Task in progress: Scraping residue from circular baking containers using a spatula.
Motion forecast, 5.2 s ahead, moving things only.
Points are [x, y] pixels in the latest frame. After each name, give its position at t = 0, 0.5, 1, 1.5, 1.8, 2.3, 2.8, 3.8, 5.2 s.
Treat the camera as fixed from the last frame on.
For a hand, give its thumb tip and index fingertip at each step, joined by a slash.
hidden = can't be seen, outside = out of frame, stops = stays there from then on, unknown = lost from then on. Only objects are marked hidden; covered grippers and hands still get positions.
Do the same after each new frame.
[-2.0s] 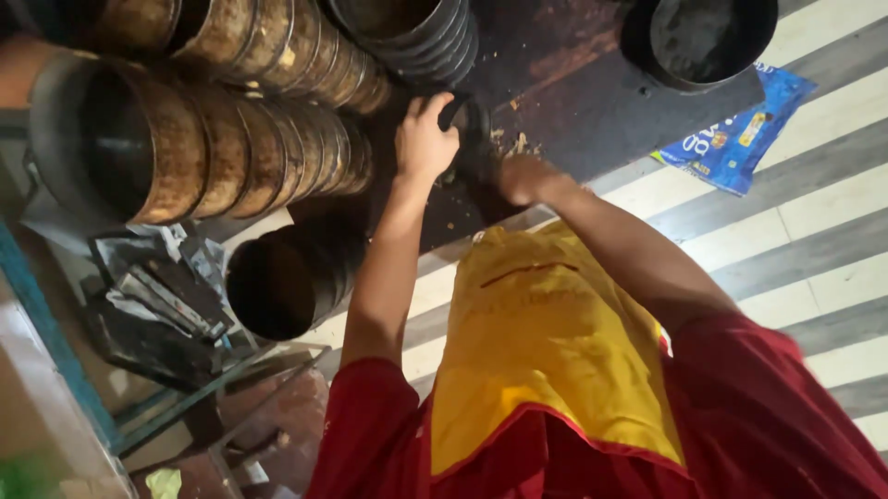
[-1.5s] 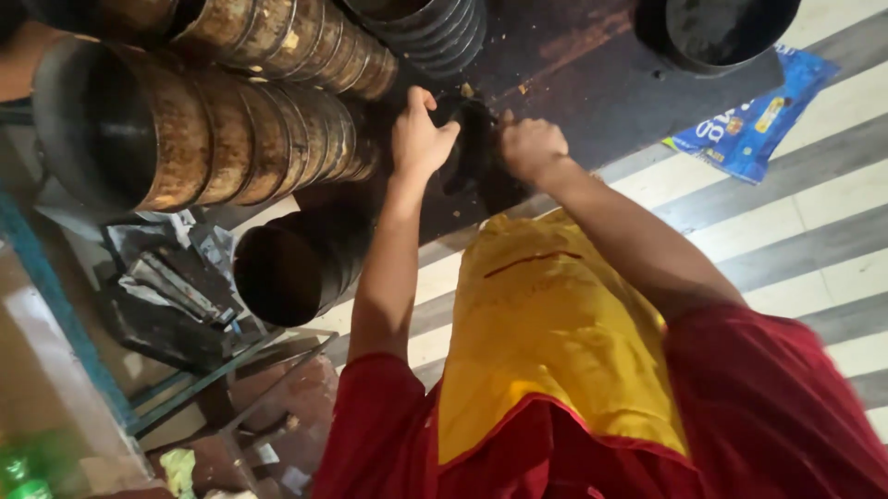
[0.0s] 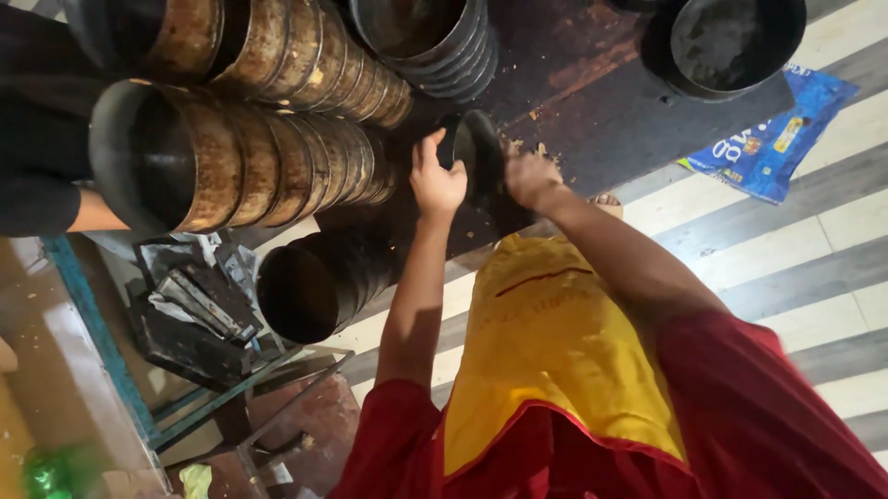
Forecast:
metal spatula: [502, 164] [510, 173] [501, 146] [503, 151] [501, 155] [541, 125] [496, 163] [498, 176] [490, 157]
round black baking pan: [472, 157] [463, 152] [438, 167] [431, 196] [427, 202] [433, 169] [468, 150] [469, 159] [434, 162]
left hand: [455, 159]/[441, 127] [455, 173]/[443, 149] [427, 186]/[395, 156] [410, 205]/[386, 158] [392, 212]/[361, 172] [421, 184]/[397, 147] [458, 143]/[444, 113] [450, 168]/[443, 125] [445, 166]/[407, 135]
right hand: [509, 179]/[512, 174] [522, 177]/[518, 160] [522, 140]/[527, 142] [513, 169]/[525, 161] [516, 173]/[532, 168] [545, 156]/[553, 151] [513, 171]/[509, 153] [510, 176]/[512, 168] [514, 157]/[524, 161]

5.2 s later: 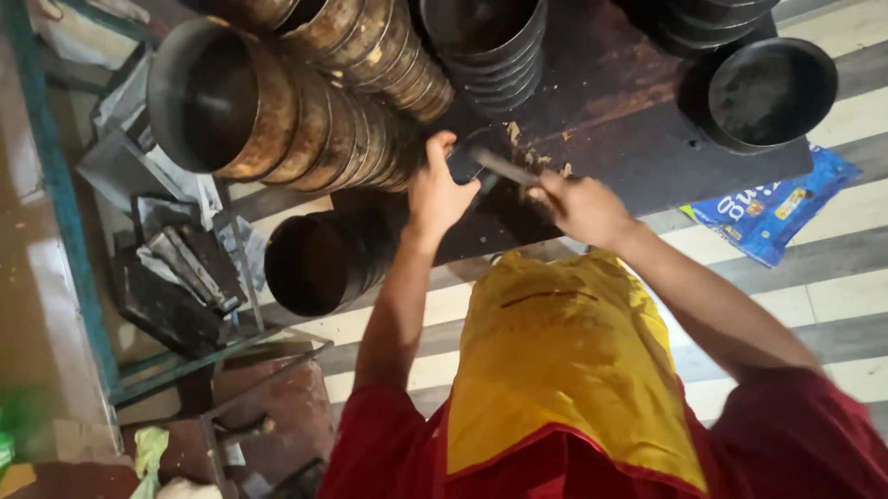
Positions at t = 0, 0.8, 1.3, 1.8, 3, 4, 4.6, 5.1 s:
metal spatula: [516, 173] [567, 220] [644, 192] [799, 157] [525, 172] [522, 176] [527, 155] [542, 189]
round black baking pan: [468, 166] [477, 170] [570, 157] [789, 104] [765, 38] stops
round black baking pan: [483, 17] [483, 17] [483, 17] [483, 17] [492, 144] [502, 138] [499, 143] [470, 138]
left hand: [471, 174]/[440, 138] [445, 182]/[418, 166] [482, 168]/[483, 165] [451, 86]/[458, 92] [491, 119]/[499, 102] [480, 138]/[483, 105] [485, 158]/[468, 133] [456, 181]/[430, 170]
right hand: [539, 177]/[548, 183] [554, 175]/[554, 188] [613, 209]/[604, 209] [764, 159]/[778, 153] [539, 181]/[546, 176] [534, 177]/[532, 172] [540, 196]/[540, 188] [538, 151]/[534, 161]

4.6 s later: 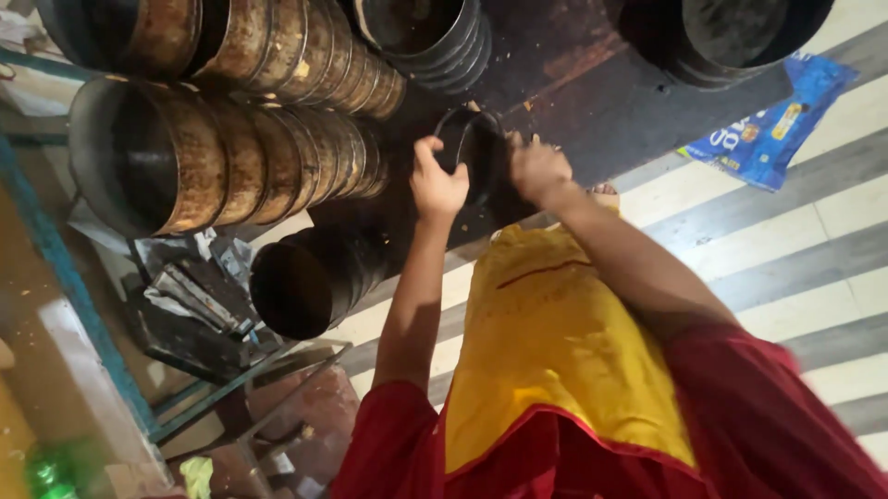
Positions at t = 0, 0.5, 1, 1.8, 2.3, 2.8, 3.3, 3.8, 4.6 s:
metal spatula: [505, 147] [522, 190] [473, 204] [464, 199] [475, 199] [542, 188] [517, 165] [525, 147] [651, 130]
round black baking pan: [469, 155] [436, 162] [389, 223] [378, 245] [395, 236] [440, 180] [463, 167] [450, 177] [571, 147]
left hand: [460, 162]/[438, 141] [433, 194]/[404, 190] [361, 260]/[320, 248] [353, 278]/[309, 259] [359, 268]/[322, 245] [437, 199]/[402, 175] [454, 163]/[443, 136] [437, 179]/[411, 163] [504, 147]/[496, 140]
right hand: [525, 188]/[523, 178] [512, 151]/[510, 162] [498, 225]/[511, 215] [484, 226]/[506, 220] [494, 212]/[517, 208] [528, 163]/[532, 179] [515, 184]/[505, 170] [532, 127]/[531, 152] [621, 164]/[635, 152]

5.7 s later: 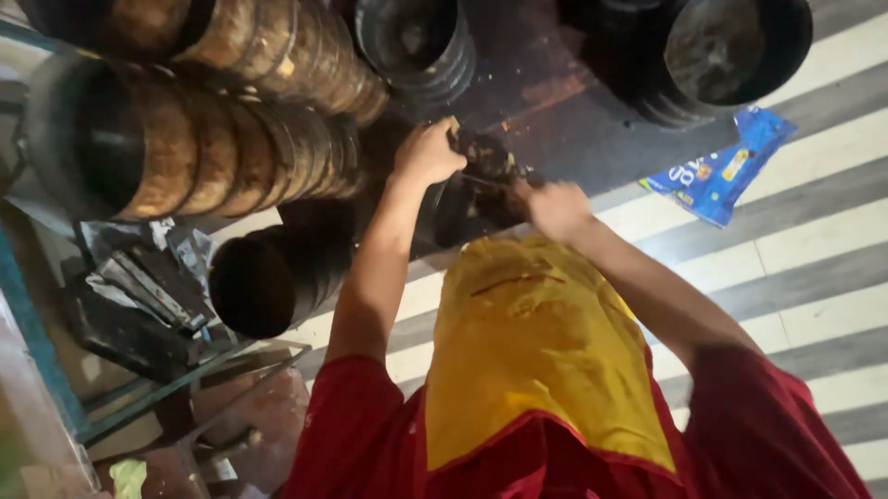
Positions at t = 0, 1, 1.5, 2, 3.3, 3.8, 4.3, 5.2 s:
metal spatula: [499, 184] [499, 190] [504, 178] [513, 176] [495, 164] [505, 147] [501, 165] [545, 175]
round black baking pan: [458, 173] [488, 115] [490, 109] [488, 116] [476, 146] [479, 153] [472, 139] [458, 167]
left hand: [454, 162]/[446, 129] [480, 117]/[485, 78] [482, 114]/[490, 74] [479, 110]/[489, 72] [453, 137]/[455, 96] [464, 151]/[443, 113] [452, 154]/[451, 117] [448, 156]/[425, 127]
right hand: [532, 209]/[525, 191] [511, 193]/[524, 183] [518, 193]/[525, 193] [521, 198]/[531, 190] [512, 167]/[516, 146] [521, 176]/[521, 152] [510, 180]/[522, 165] [516, 171]/[516, 175]

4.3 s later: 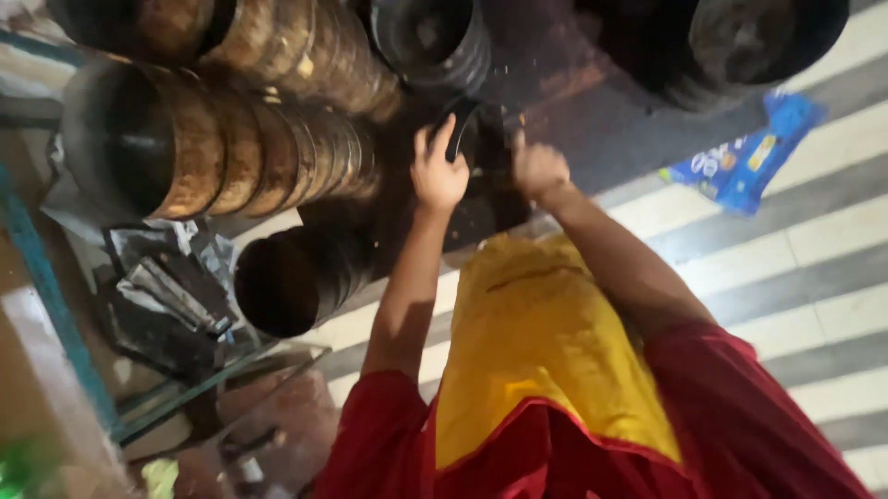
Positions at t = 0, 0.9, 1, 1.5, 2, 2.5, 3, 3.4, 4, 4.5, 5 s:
metal spatula: [502, 164] [547, 173] [506, 180] [531, 197] [546, 178] [508, 176] [682, 155] [877, 71] [508, 182] [503, 168] [506, 158]
round black baking pan: [472, 141] [458, 170] [460, 178] [451, 144] [437, 167] [422, 189] [617, 138] [792, 58] stops
round black baking pan: [423, 28] [423, 28] [423, 28] [423, 28] [423, 28] [423, 28] [423, 28] [416, 61] [490, 174] stops
left hand: [453, 155]/[450, 118] [448, 158]/[425, 130] [452, 153]/[426, 140] [458, 183]/[435, 182] [399, 174]/[407, 159] [375, 215]/[362, 195] [475, 146]/[468, 125] [417, 94]/[406, 93] [468, 170]/[447, 129] [459, 170]/[455, 135] [471, 170]/[448, 148]
right hand: [512, 179]/[524, 163] [518, 170]/[518, 174] [519, 190]/[516, 182] [524, 154]/[523, 168] [533, 207]/[535, 215] [530, 193]/[536, 177] [654, 161]/[656, 160] [815, 90]/[812, 101] [523, 197]/[516, 174] [520, 188]/[521, 182] [526, 190]/[527, 181]

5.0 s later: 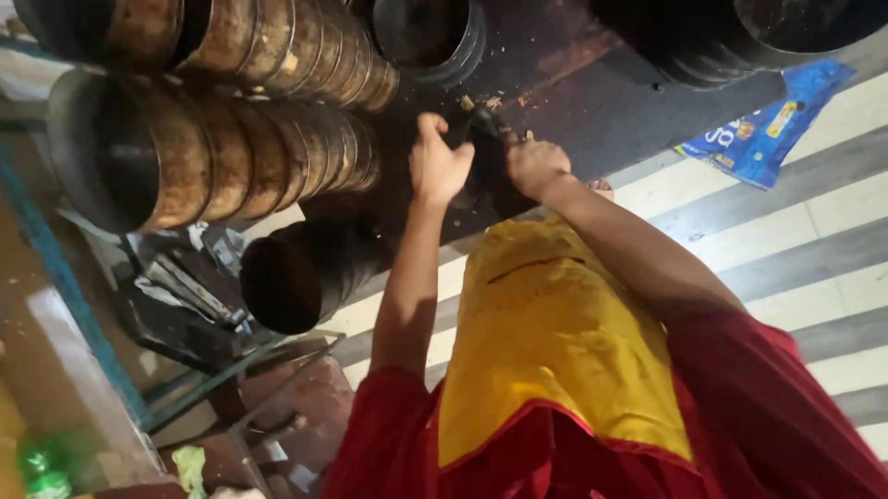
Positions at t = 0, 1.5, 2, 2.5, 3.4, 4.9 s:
metal spatula: [499, 136] [511, 148] [504, 144] [528, 170] [534, 167] [556, 126]
round black baking pan: [469, 150] [464, 150] [462, 133] [453, 117] [439, 141] [409, 173]
left hand: [461, 151]/[434, 130] [456, 147]/[440, 100] [449, 140]/[442, 100] [454, 152]/[447, 122] [436, 162]/[414, 139] [398, 184]/[378, 168]
right hand: [521, 169]/[522, 159] [517, 169]/[506, 159] [513, 182]/[501, 170] [520, 109]/[521, 130] [516, 169]/[506, 158] [543, 139]/[541, 159]

